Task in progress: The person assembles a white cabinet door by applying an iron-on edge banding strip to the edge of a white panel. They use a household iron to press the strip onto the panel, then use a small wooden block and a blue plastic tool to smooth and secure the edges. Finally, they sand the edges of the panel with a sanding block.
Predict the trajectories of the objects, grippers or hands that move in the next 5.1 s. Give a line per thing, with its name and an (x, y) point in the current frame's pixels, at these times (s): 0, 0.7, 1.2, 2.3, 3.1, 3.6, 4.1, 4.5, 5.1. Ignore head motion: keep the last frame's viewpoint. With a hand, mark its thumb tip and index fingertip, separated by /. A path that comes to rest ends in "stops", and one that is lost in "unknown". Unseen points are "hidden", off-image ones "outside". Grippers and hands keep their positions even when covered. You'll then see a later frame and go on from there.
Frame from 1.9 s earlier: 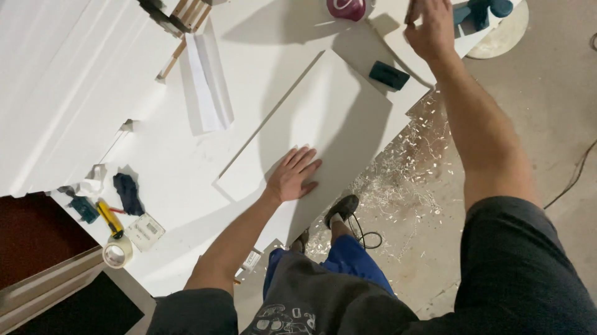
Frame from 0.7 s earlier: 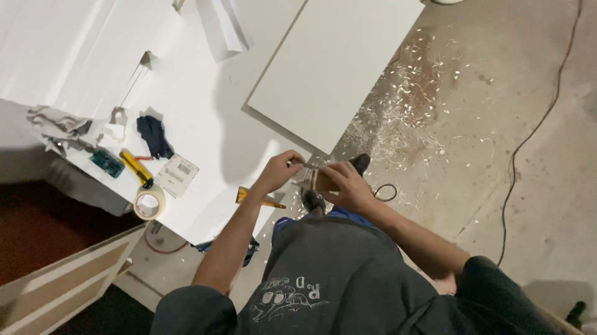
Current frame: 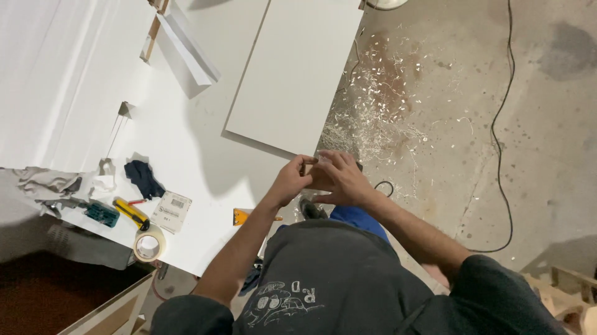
wooden sanding block with sandpaper: (320, 175) (348, 157) (331, 159) (327, 117) (326, 111) (356, 26) (351, 46) (324, 131) (315, 140)
left hand: (313, 178)/(315, 160) (315, 150)/(323, 156) (336, 160)/(337, 155) (320, 82)/(313, 63) (322, 83)/(317, 61) (324, 83)/(319, 62) (325, 81)/(319, 60) (319, 77)/(316, 61) (317, 80)/(316, 63)
right hand: (310, 194)/(311, 169) (357, 147)/(342, 140) (332, 170)/(332, 152) (321, 115)/(327, 105) (326, 104)/(330, 96) (351, 28)/(356, 18) (346, 40)/(350, 28) (326, 119)/(327, 107) (318, 139)/(318, 130)

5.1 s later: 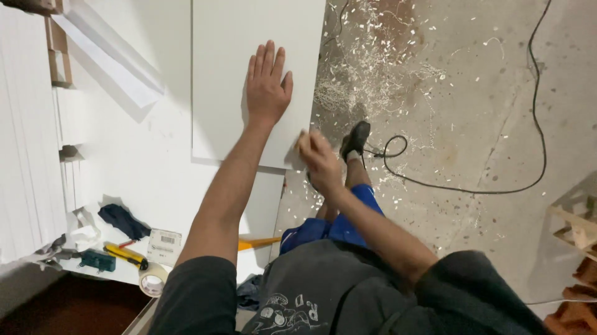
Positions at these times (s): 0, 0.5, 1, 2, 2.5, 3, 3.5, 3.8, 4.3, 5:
wooden sanding block with sandpaper: (303, 144) (303, 127) outside (266, 191) stops
orange plastic scraper: (252, 244) (252, 244) (252, 244) (282, 205) (297, 186) (302, 164) (316, 83) (324, 26) outside (368, 68)
left hand: (290, 72)/(283, 48) (290, 69)/(283, 45) (290, 74)/(283, 50) (287, 73)/(283, 50) (288, 73)/(285, 51) (287, 72)/(285, 50) (289, 70)/(288, 48) (288, 70)/(288, 47) (288, 67)/(288, 44) (370, 53)/(365, 48)
right hand: (306, 150)/(303, 140) (304, 130)/(300, 122) outside (249, 236)/(251, 239) (295, 186)/(288, 189) (301, 161)/(296, 166) (313, 77)/(307, 81) (323, 14)/(317, 20) outside (376, 71)/(368, 62)

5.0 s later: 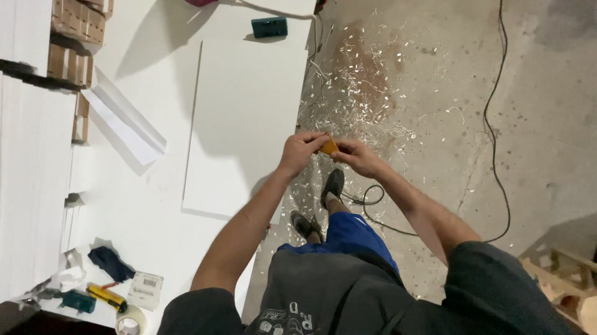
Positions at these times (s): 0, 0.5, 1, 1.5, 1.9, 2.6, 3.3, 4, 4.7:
wooden sanding block with sandpaper: (241, 242) (241, 242) (241, 242) (241, 242) (233, 241) (295, 212) (287, 219) (285, 206) (294, 156)
orange plastic scraper: (329, 147) (295, 174) (282, 205) (247, 267) (240, 272) stops
left hand: (328, 140)/(325, 135) (259, 236)/(248, 231) (215, 203)/(196, 192) (213, 203)/(195, 193) (210, 204)/(193, 194) (255, 154)/(242, 135) (261, 144)/(246, 125) (261, 144)/(247, 123) (266, 147)/(253, 126)
right hand: (330, 155)/(325, 148) (301, 180)/(289, 169) (283, 214)/(279, 206) (254, 271)/(241, 266) (234, 252)/(227, 244) (296, 217)/(296, 204) (283, 223)/(282, 218) (282, 217)/(281, 210) (291, 162)/(290, 154)

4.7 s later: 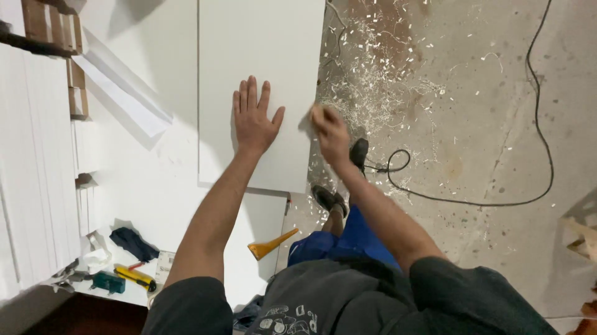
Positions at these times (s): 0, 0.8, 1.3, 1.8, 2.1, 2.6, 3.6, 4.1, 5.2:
wooden sanding block with sandpaper: (317, 115) outside outside (314, 122) (307, 165) (304, 188) (313, 47) (308, 126) (291, 221)
right hand: (314, 124)/(313, 114) outside outside (313, 132)/(310, 127) (307, 177)/(303, 173) (306, 192)/(304, 185) (313, 53)/(313, 39) (306, 129)/(303, 128) (292, 231)/(283, 226)

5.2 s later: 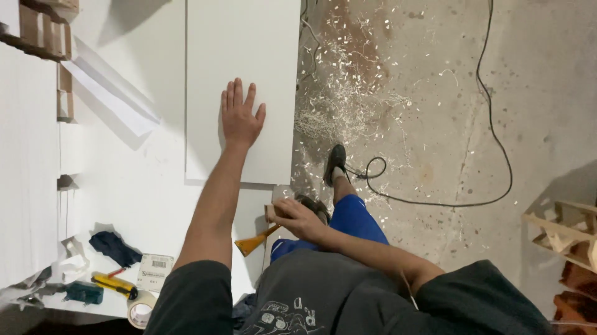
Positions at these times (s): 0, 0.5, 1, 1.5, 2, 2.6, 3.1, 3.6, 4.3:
wooden sanding block with sandpaper: (275, 212) (241, 200) stops
left hand: (264, 102)/(253, 84) (245, 136)/(243, 122) (249, 136)/(242, 120) (317, 102)/(277, 92) (313, 163)/(284, 154) (315, 157)/(287, 145) (317, 70)/(296, 43) (327, 1)/outside (276, 99)/(272, 101)
right hand: (277, 219)/(268, 214) (257, 189)/(249, 176) (279, 76)/(274, 46) (303, 27)/(282, 3) (321, 34)/(291, 19) (321, 41)/(295, 20) (354, 27)/(339, 13) outside outside

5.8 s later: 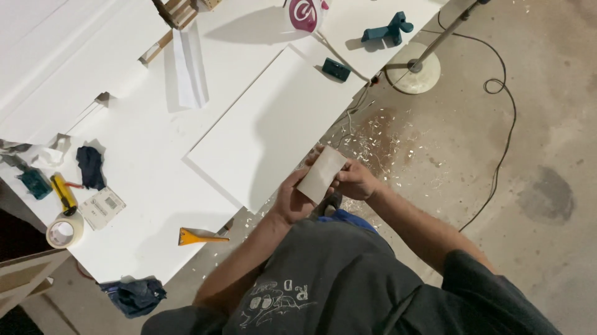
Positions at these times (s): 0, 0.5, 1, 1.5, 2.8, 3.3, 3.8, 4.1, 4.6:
wooden sanding block with sandpaper: (322, 174) (340, 171) (334, 193) (354, 179) (332, 153) (319, 147) (327, 133) (340, 117) (332, 115)
left hand: (312, 168)/(324, 165) (345, 196)/(340, 200) (495, 324)/(533, 326) (453, 315)/(488, 311) (308, 113)/(305, 95) (308, 117)/(307, 99) stops
right hand: (333, 179)/(324, 163) (343, 168)/(329, 154) (335, 197)/(329, 184) (363, 174)/(356, 167) (329, 152)/(338, 143) (309, 146)/(320, 141) (321, 127)/(329, 122) (332, 116)/(338, 109) (325, 121)/(329, 112)

